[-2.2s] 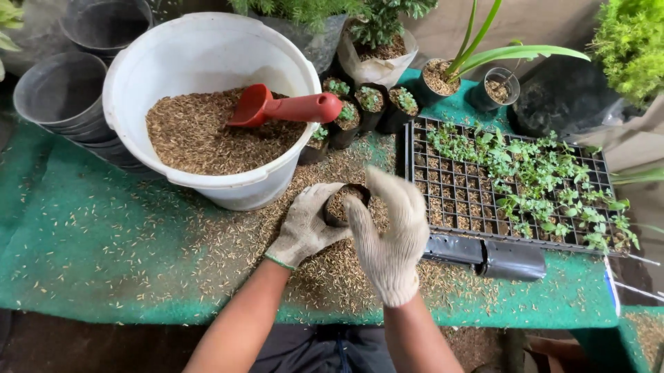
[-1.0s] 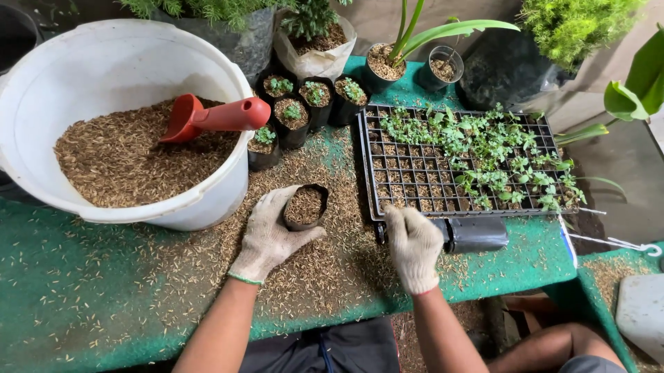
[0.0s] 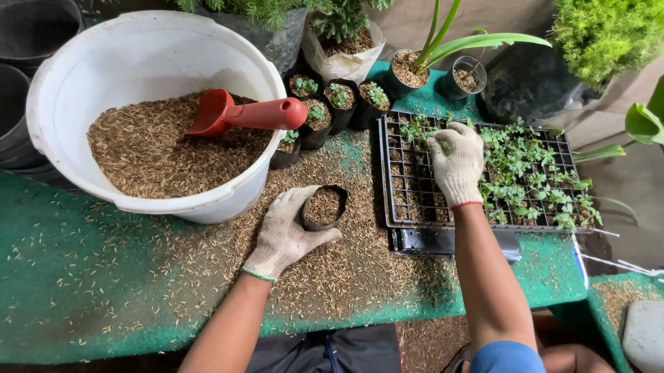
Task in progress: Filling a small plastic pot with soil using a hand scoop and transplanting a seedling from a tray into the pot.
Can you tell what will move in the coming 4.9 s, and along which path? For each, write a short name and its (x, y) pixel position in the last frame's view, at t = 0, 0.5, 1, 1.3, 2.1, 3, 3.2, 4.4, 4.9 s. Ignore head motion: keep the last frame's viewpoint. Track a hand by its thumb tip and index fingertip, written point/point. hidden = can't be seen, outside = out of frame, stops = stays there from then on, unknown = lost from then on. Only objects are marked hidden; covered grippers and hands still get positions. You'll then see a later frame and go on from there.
small green seedling: hidden (409, 158) (410, 151) (324, 202) (325, 199) (319, 204) (318, 214) (322, 211) (329, 212)
right hand: (430, 141)/(434, 137) (406, 168)/(416, 140) (405, 156)/(402, 145) (330, 201)/(326, 193) (325, 201)/(324, 202) (324, 208)/(325, 203) (320, 218)/(319, 213) (334, 219)/(335, 218) (348, 199)/(334, 195)

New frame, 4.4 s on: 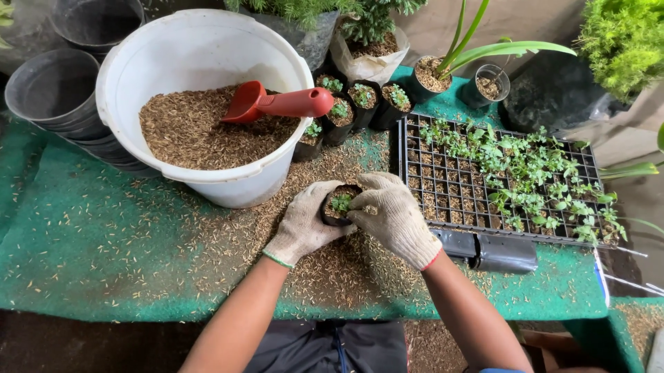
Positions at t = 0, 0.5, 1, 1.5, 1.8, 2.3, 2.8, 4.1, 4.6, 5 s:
left hand: (357, 227)/(344, 184) (355, 230)/(343, 185) (357, 227)/(339, 176) (361, 223)/(360, 199) (363, 222)/(345, 182) (362, 225)/(344, 183) (356, 220)/(332, 174) (358, 224)/(347, 197) (360, 225)/(354, 200) (348, 236)/(330, 168)
right hand: (352, 211)/(353, 210) (367, 192)/(354, 187) (368, 199)/(370, 196) (363, 220)/(367, 205) (369, 203)/(365, 188) (355, 198)/(360, 197) (346, 210)/(341, 204) (354, 207)/(353, 200) (377, 207)/(360, 200) (375, 210)/(353, 204)

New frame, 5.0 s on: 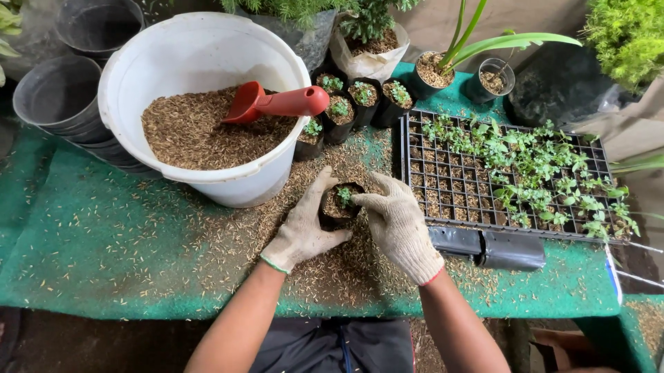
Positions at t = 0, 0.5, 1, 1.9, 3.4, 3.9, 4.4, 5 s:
red plastic hand scoop: (266, 104) (266, 104) (267, 108) (225, 118) (412, 219) (410, 219) (434, 215) (424, 211)
small green seedling: (344, 196) (344, 202) (342, 203) (343, 203) (334, 197) (338, 203) (342, 208) (339, 210)
left hand: (348, 233)/(330, 165) (353, 236)/(347, 184) (352, 238)/(341, 186) (357, 234)/(341, 183) (353, 233)/(335, 177) (353, 236)/(333, 176) (356, 227)/(340, 195) (355, 227)/(335, 199)
right hand: (375, 206)/(353, 200) (380, 154)/(396, 116) (271, 126)/(294, 103) (242, 139)/(247, 132) (421, 242)/(424, 227) (420, 242)/(420, 227) (445, 245)/(444, 220) (438, 238)/(438, 214)

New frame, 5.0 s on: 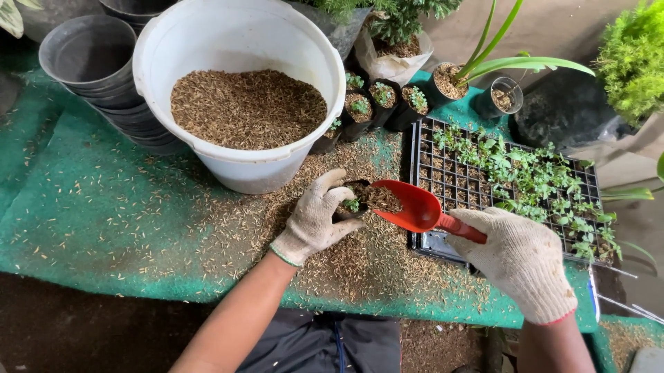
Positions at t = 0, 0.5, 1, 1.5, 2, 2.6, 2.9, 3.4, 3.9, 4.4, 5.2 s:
red plastic hand scoop: (432, 214) (428, 212) (428, 206) (427, 129) (290, 110) (291, 119) stops
small green seedling: (352, 204) (354, 204) (354, 199) (353, 198) (353, 198) (353, 199) (354, 197) (352, 195) (349, 194) (350, 188) (352, 185)
left hand: (365, 223)/(350, 193) (365, 223)/(352, 195) (367, 223)/(349, 177) (360, 224)/(344, 166) (361, 224)/(344, 175) (349, 235)/(349, 176) (350, 229)/(348, 181) (332, 225)/(344, 176) (348, 226)/(342, 166) (331, 208)/(342, 168) (328, 205)/(322, 161)
right hand: (448, 240)/(450, 218) (446, 235)/(449, 219) (455, 223)/(462, 213) (447, 208)/(476, 169) (287, 119)/(309, 67) (348, 228)/(401, 178) (333, 221)/(363, 176) (335, 217)/(365, 176) (336, 227)/(364, 179) (337, 217)/(362, 181) (341, 210)/(367, 185)

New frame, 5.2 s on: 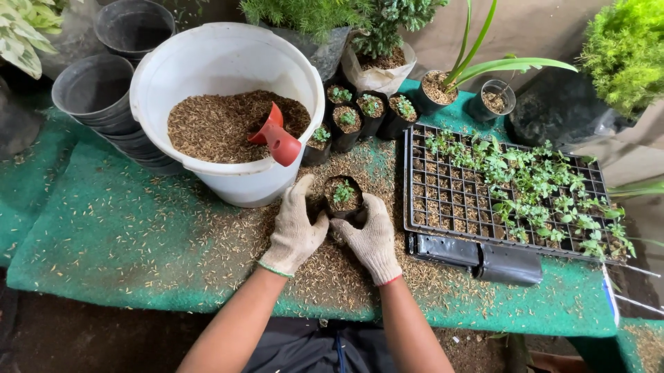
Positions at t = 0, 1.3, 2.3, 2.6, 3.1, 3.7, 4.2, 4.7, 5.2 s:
small black soil-filled pot: (341, 199) (349, 185) (395, 141) stops
small green seedling: (342, 193) (354, 180) (401, 137) stops
left hand: (321, 214)/(312, 171) (327, 209)/(330, 185) (329, 214)/(336, 194) (329, 215)/(336, 194) (330, 216)/(336, 197) (329, 218)/(336, 197) (329, 217)/(336, 196) (338, 217)/(341, 215) (333, 210)/(336, 202)
right hand: (333, 217)/(359, 193) (330, 198)/(358, 166) (376, 148)/(413, 147) (378, 153)/(414, 145) (374, 156)/(382, 159) (376, 156)/(383, 159) (369, 161)/(382, 159) (375, 239)/(380, 239) (357, 243)/(376, 265)

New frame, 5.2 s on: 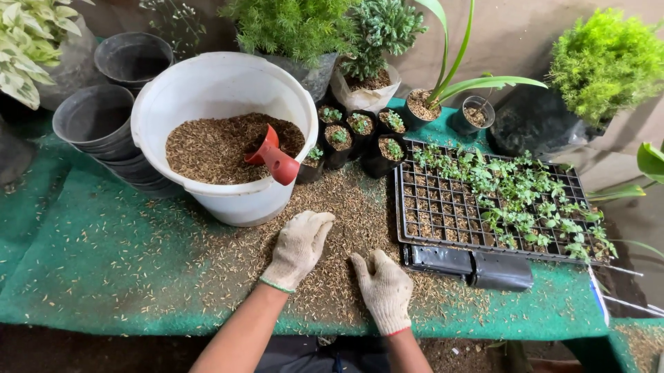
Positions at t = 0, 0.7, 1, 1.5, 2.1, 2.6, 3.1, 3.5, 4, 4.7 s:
flat black plastic planting bag: hidden hidden hidden (439, 259) (439, 259) (444, 259) (437, 252) (386, 222) (342, 215) (347, 220)
left hand: (330, 224)/(332, 216) (330, 224)/(333, 215) (340, 230)/(338, 226) (343, 235)/(331, 241) (406, 242)/(402, 246) (410, 247)/(403, 254) (415, 240)/(413, 238) (355, 202)/(365, 207) (325, 194)/(335, 200) (322, 198)/(331, 194)
right hand: (354, 256)/(374, 276) (352, 257)/(372, 275) (352, 256)/(372, 275) (353, 262)/(371, 278) (416, 270)/(435, 256) (414, 268)/(433, 254) (409, 268)/(419, 254) (400, 266)/(414, 252) (404, 267)/(416, 256) (352, 251)/(356, 227)

